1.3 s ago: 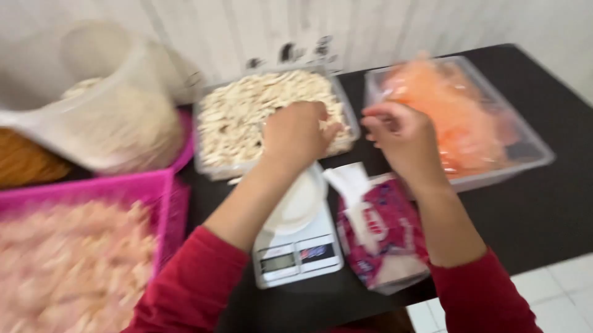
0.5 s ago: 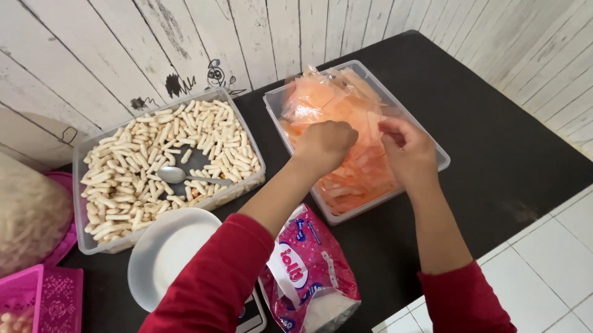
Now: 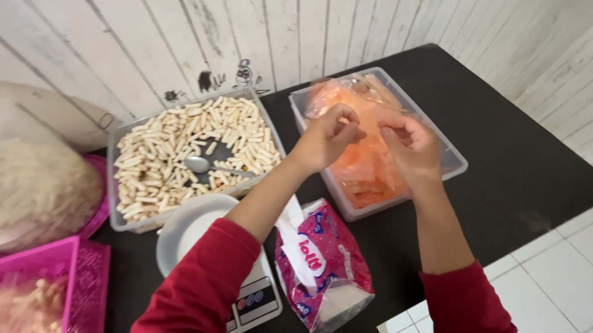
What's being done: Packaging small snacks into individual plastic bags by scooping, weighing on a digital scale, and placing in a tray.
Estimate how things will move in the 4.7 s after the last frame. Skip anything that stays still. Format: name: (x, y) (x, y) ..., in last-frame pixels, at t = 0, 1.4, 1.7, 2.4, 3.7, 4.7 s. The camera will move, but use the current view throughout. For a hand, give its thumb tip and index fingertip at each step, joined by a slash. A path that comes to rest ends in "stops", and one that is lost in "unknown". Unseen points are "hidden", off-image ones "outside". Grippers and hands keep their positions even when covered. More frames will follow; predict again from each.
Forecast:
metal spoon: (216, 168) (216, 168) (216, 168) (221, 169) (207, 162) (226, 118)
small clear zip bag: (371, 130) (176, 140) (180, 152) (157, 149) (141, 149) (178, 153)
left hand: (356, 124)/(358, 121) (187, 139)/(180, 146) (203, 160)/(179, 135) (166, 149)/(151, 136) (144, 143)/(137, 132) (198, 162)/(177, 141)
right hand: (384, 128)/(382, 118) (180, 136)/(173, 133) (188, 144)/(177, 140) (240, 174)/(245, 170) (216, 140)/(219, 143) (248, 99)/(244, 102)

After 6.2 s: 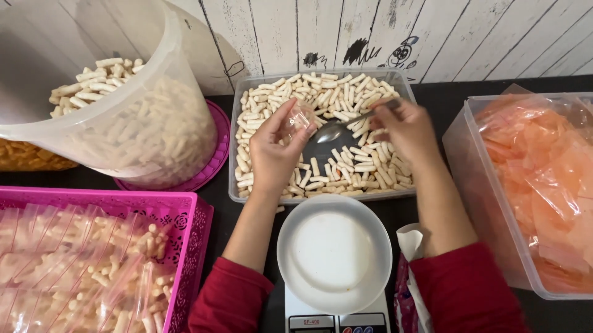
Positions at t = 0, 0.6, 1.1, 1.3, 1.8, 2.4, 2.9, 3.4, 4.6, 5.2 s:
metal spoon: (354, 120) (348, 145) (395, 107) (394, 106) (389, 113) (360, 121) (354, 115) (350, 114) (341, 150) (397, 98)
small clear zip bag: (296, 121) (295, 118) (309, 128) (314, 133) (323, 139) (318, 145) (319, 139) (308, 134) (297, 125) (307, 129)
left hand: (316, 129)/(292, 99) (315, 128)/(290, 100) (317, 138)/(305, 107) (326, 140)/(323, 117) (335, 154)/(323, 112) (346, 161)/(331, 129) (351, 157)/(328, 114) (336, 140)/(314, 111) (318, 128)/(295, 107) (326, 138)/(311, 117)
right hand: (380, 107)/(374, 106) (368, 124)/(365, 125) (436, 90)/(429, 93) (434, 85)/(423, 93) (422, 94)/(410, 99) (386, 101)/(378, 104) (372, 102)/(364, 102) (368, 106)/(360, 104) (361, 126)/(357, 131) (440, 80)/(426, 88)

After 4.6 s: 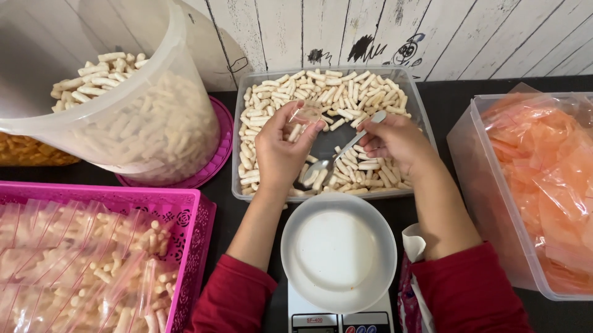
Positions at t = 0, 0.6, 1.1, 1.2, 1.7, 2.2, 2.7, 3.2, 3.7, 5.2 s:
metal spoon: (345, 148) (403, 95) (364, 105) (375, 96) (382, 96) (373, 103) (359, 119) (339, 148) (392, 106) (409, 94)
small clear zip bag: (302, 122) (312, 126) (313, 128) (313, 128) (313, 127) (316, 125) (294, 115) (297, 114) (313, 123) (323, 136)
left hand: (323, 125)/(299, 104) (330, 136)/(316, 114) (337, 138)/(320, 115) (336, 138)/(316, 116) (331, 133)/(316, 105) (331, 133)/(321, 106) (308, 116)/(298, 100) (307, 116)/(296, 97) (336, 132)/(316, 104) (343, 150)/(331, 119)
right hand: (365, 124)/(362, 129) (448, 78)/(433, 85) (390, 98)/(381, 97) (411, 90)/(402, 90) (423, 86)/(411, 86) (407, 99)/(397, 97) (385, 101)/(378, 107) (355, 130)/(351, 133) (435, 81)/(424, 88) (459, 74)/(446, 79)

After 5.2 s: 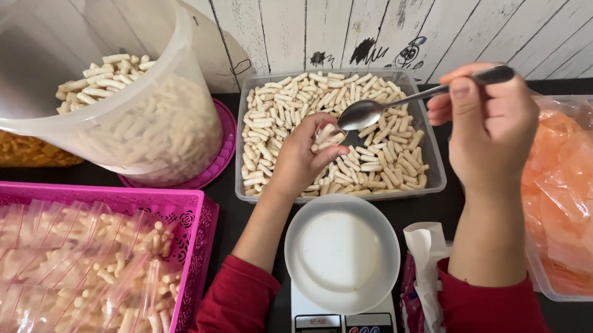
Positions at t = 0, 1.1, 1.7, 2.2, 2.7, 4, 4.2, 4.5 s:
metal spoon: (412, 97) (394, 105) (382, 124) (380, 166) hidden hidden (381, 178) (381, 178)
small clear zip bag: (326, 138) (326, 139) (310, 136) (299, 142) (338, 174) (336, 225) (336, 235) (336, 235)
left hand: (346, 153)/(334, 121) (345, 151)/(331, 117) (324, 126)/(314, 101) (287, 106)/(292, 98) (333, 146)/(358, 99) (317, 206)/(290, 176) (294, 219)/(273, 194) (295, 223)/(278, 199)
right hand: (462, 79)/(449, 83) (439, 93)/(422, 95) (393, 128)/(396, 128) (390, 194)/(379, 175) (361, 151)/(353, 135) (365, 204)/(377, 176) (400, 222)/(411, 189) (411, 230)/(418, 201)

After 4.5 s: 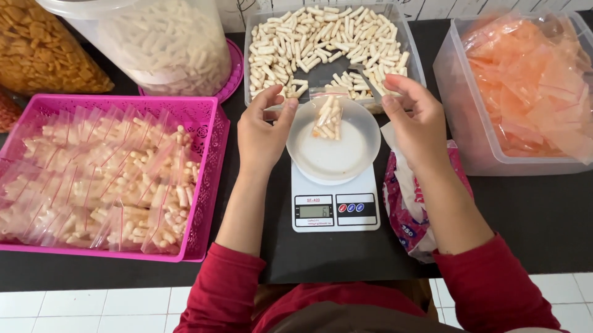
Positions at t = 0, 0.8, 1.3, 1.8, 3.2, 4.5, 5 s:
small clear zip bag: (327, 116) (328, 115) (304, 126) (178, 117) hidden hidden hidden
small clear zip bag: hidden hidden hidden hidden hidden (377, 57) (314, 42)
left hand: (293, 101)/(279, 87) (318, 97)/(313, 91) (285, 110)/(281, 110) (175, 110)/(172, 114) (494, 88)/(487, 79) (383, 55)/(385, 41) (319, 54)/(308, 52)
right hand: (384, 97)/(391, 75) (385, 92)/(385, 77) (307, 99)/(305, 92) (174, 101)/(169, 97) (558, 92)/(562, 82) (385, 47)/(380, 40) (324, 44)/(322, 37)

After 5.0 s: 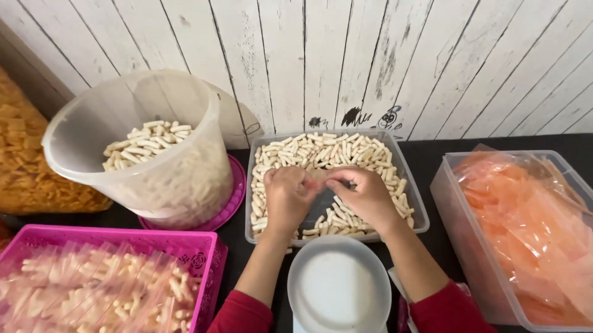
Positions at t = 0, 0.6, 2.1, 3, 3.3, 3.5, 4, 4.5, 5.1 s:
metal spoon: (373, 220) (373, 220) (376, 164) (335, 203) (350, 183) (363, 174) (363, 167) (362, 167) (348, 176)
small clear zip bag: (318, 179) (324, 187) (309, 169) (307, 166) (308, 172) (308, 175) (318, 185) stops
left hand: (322, 186)/(312, 187) (342, 210)/(331, 172) (318, 176)/(305, 159) (313, 175)/(302, 160) (304, 178)/(299, 166) (304, 183)/(297, 163) (335, 205)/(321, 170) (338, 199)/(320, 165) (344, 200)/(323, 162)
right hand: (328, 185)/(326, 178) (346, 191)/(333, 182) (378, 155)/(379, 157) (336, 190)/(335, 197) (364, 165)/(361, 174) (380, 154)/(376, 163) (377, 151)/(371, 161) (375, 149)/(370, 159) (353, 165)/(350, 171)

